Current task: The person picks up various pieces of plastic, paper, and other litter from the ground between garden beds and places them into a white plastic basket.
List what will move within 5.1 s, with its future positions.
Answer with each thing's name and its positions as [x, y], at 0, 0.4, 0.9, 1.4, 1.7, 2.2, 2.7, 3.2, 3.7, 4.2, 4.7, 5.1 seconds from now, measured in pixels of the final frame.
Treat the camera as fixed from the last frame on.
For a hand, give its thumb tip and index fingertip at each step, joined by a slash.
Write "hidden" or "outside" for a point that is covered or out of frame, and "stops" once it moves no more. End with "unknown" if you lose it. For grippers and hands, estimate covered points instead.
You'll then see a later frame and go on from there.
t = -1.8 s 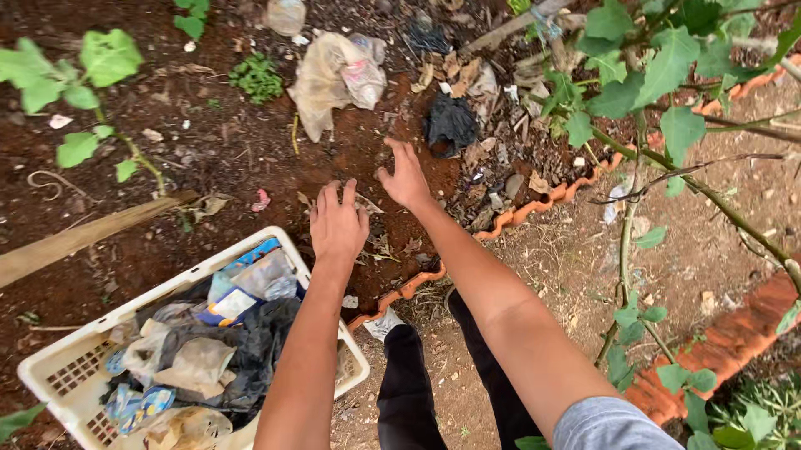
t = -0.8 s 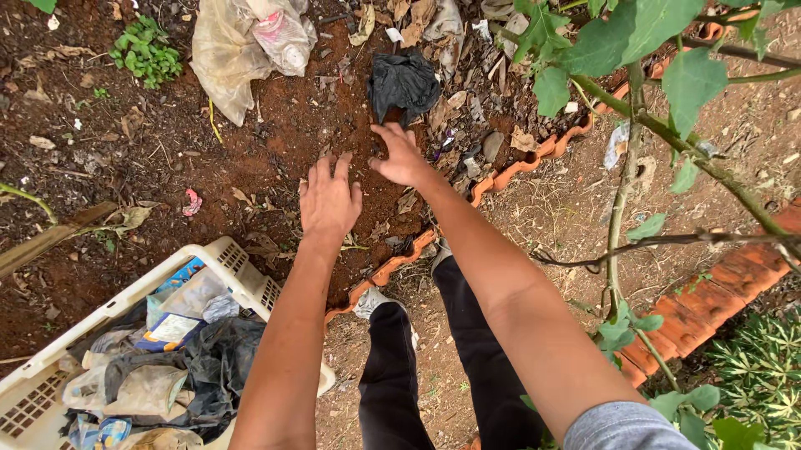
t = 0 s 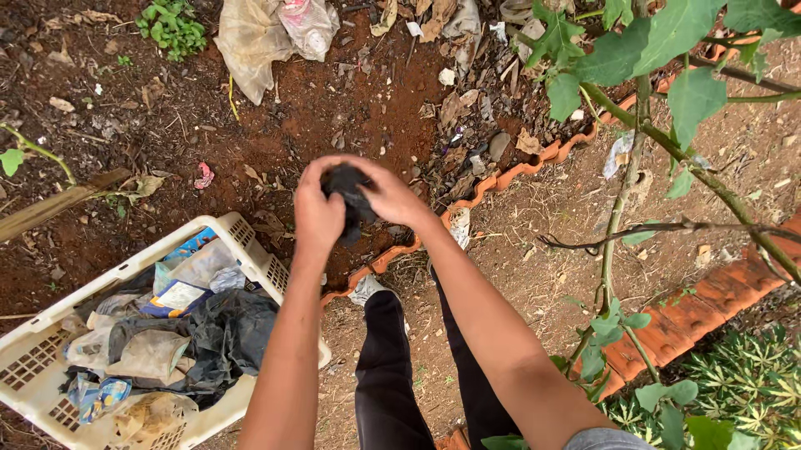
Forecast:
crumpled black plastic bag: [348, 196] [272, 229] [197, 300] [245, 303] [223, 321] [198, 381] [185, 364] [149, 378] [180, 393] stops
beige translucent plastic bag: [252, 44] [252, 44] [252, 44] [252, 44] [252, 44] [252, 44] [252, 44] [252, 44] [252, 44] [252, 44] [282, 103] [322, 194]
left hand: [333, 193]/[340, 159] [231, 188]/[227, 156] [255, 194]/[247, 176] [192, 248]/[189, 240] [184, 336]/[171, 320] [171, 410]/[140, 409] [169, 423]/[134, 421] [156, 371]/[138, 368] [265, 202]/[255, 188] [314, 159]/[297, 141] [341, 165]/[306, 142] [356, 238]/[347, 227]
right hand: [352, 189]/[341, 157] [284, 214]/[283, 204] [251, 315]/[226, 294] [248, 296]/[230, 279] [219, 326]/[209, 306] [202, 379]/[173, 377] [205, 377]/[158, 376] [212, 380]/[186, 370] [285, 199]/[274, 177] [338, 191]/[333, 167] [345, 192]/[339, 172] [343, 204]/[345, 167]

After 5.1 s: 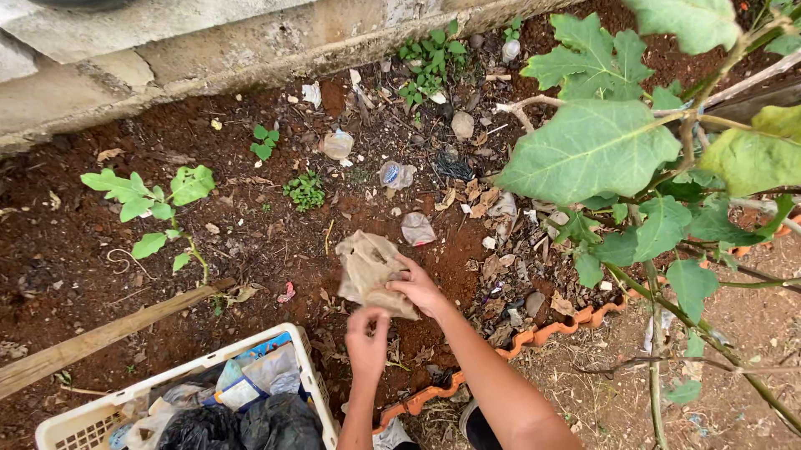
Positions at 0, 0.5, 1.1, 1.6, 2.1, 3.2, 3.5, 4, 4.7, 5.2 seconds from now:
beige translucent plastic bag: [373, 273] [382, 305] [384, 326] outside outside outside outside outside outside hidden
crushed plastic cup with red label: [417, 229] [413, 226] [406, 248] [394, 344] outside outside outside hidden hidden hidden
left hand: [391, 317]/[385, 307] [365, 307]/[363, 288] [370, 328]/[363, 317] outside/[334, 438] outside outside outside unknown
right hand: [387, 285]/[393, 256] [408, 253]/[405, 236] [419, 257]/[408, 246] [404, 345]/[408, 332] outside outside outside unknown

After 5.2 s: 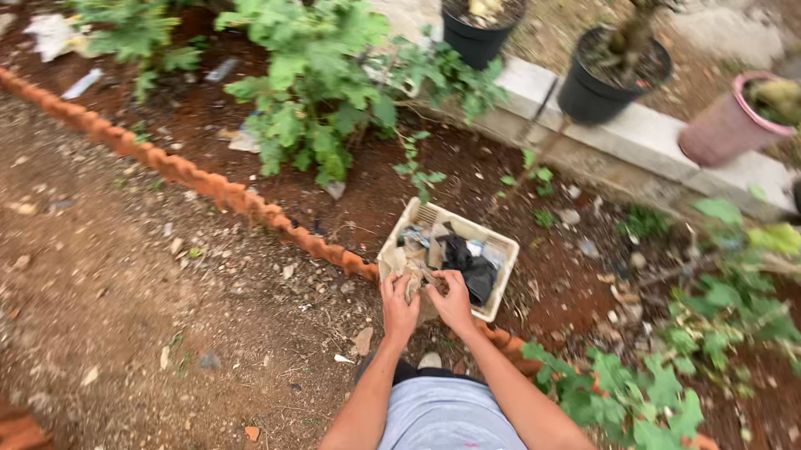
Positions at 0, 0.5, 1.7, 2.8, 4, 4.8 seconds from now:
beige translucent plastic bag: [404, 267] [429, 251] [426, 249] [417, 241] [429, 235] [425, 205]
crushed plastic cup with red label: [431, 278] [474, 261] [454, 245] [461, 244] stops
left hand: [417, 293]/[408, 275] [438, 253]/[436, 238] [419, 217]/[419, 208] [407, 219]/[408, 207] [392, 215]/[392, 210] [418, 233]/[419, 229]
right hand: [428, 285]/[434, 276] [475, 259]/[483, 254] [422, 230]/[444, 210] [415, 230]/[422, 221] [416, 229]/[438, 212] [426, 247]/[444, 239]

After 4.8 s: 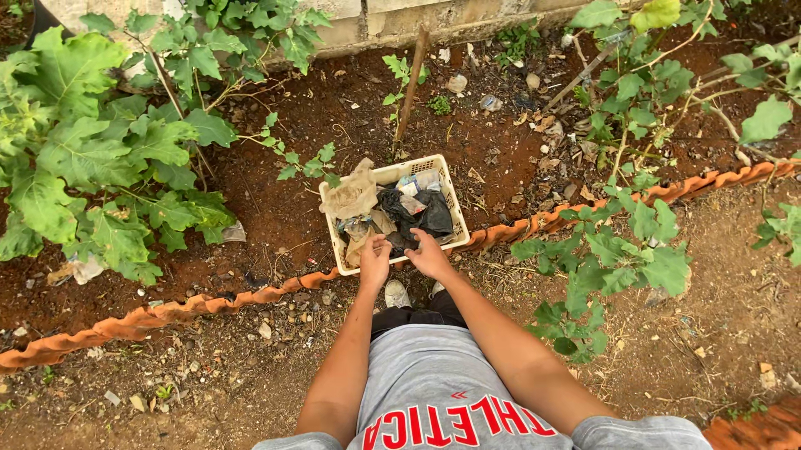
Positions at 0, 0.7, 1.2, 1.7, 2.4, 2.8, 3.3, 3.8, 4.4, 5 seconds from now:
clear plastic cup: [233, 233] [233, 233] [233, 233] [233, 233] [233, 233] [233, 233] [244, 231] [248, 233] [314, 217] [363, 225]
left hand: [388, 244]/[383, 237] [362, 261]/[354, 248] [314, 313]/[297, 305] [277, 338]/[263, 328] [273, 277]/[264, 269] [278, 270]/[272, 263] [264, 234]/[251, 230] [267, 246]/[260, 240] [313, 238]/[312, 234] [361, 226]/[357, 214]
right hand: [406, 252]/[413, 229] [383, 257]/[379, 232] [332, 304]/[318, 285] [283, 328]/[265, 307] [275, 267]/[272, 250] [273, 250]/[268, 236] [275, 243]/[273, 230] [278, 246]/[281, 232] [326, 224]/[327, 218] [370, 237]/[369, 227]

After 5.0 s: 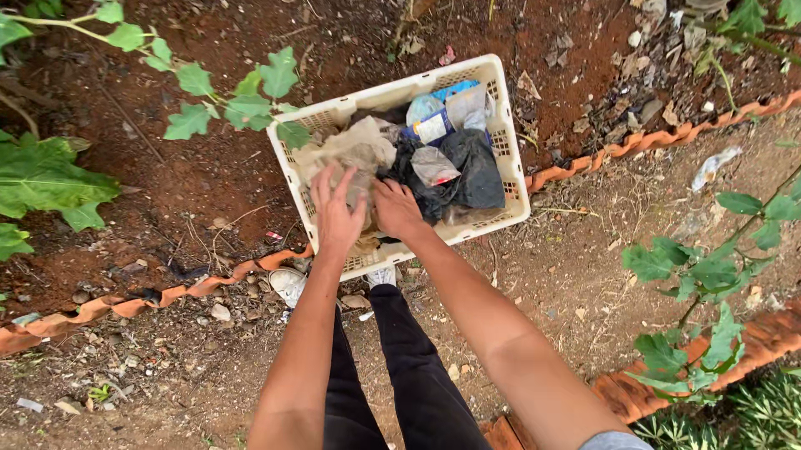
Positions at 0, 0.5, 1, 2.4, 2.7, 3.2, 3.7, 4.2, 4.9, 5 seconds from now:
crumpled black plastic bag: [416, 177] [407, 166] [410, 158] [433, 202] stops
beige translucent plastic bag: [349, 157] [347, 141] [350, 147] [361, 181] stops
left hand: [360, 197]/[352, 172] [391, 183]/[377, 154] [373, 202]/[361, 175] [394, 259]/[395, 227] [384, 317]/[390, 278] outside outside outside outside outside
right hand: [376, 210]/[373, 189] [412, 177]/[418, 142] [436, 189]/[438, 161] [400, 254]/[408, 218] [396, 300]/[408, 258] outside outside outside outside outside

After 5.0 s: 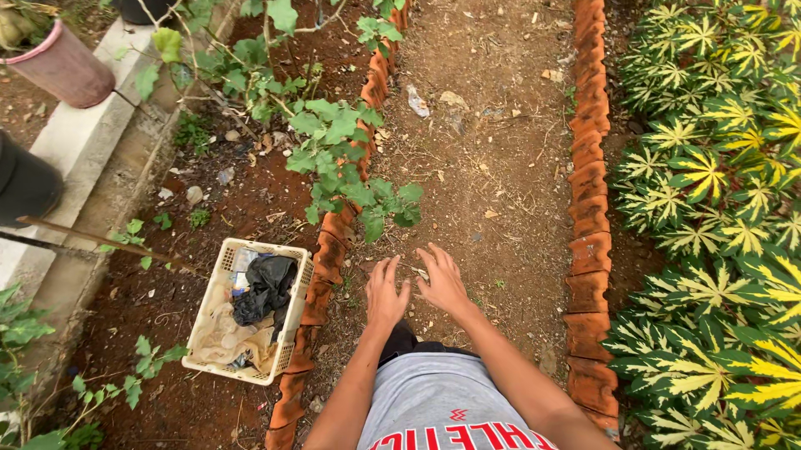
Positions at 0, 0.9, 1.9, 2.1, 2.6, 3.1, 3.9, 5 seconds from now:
left hand: [406, 283]/[396, 256] [399, 205]/[395, 182] [472, 70]/[465, 53] [483, 52]/[478, 36] outside outside outside [413, 3]/[400, 9]
right hand: [419, 280]/[420, 249] [404, 207]/[412, 183] [492, 62]/[497, 45] [502, 37]/[509, 23] outside outside outside outside

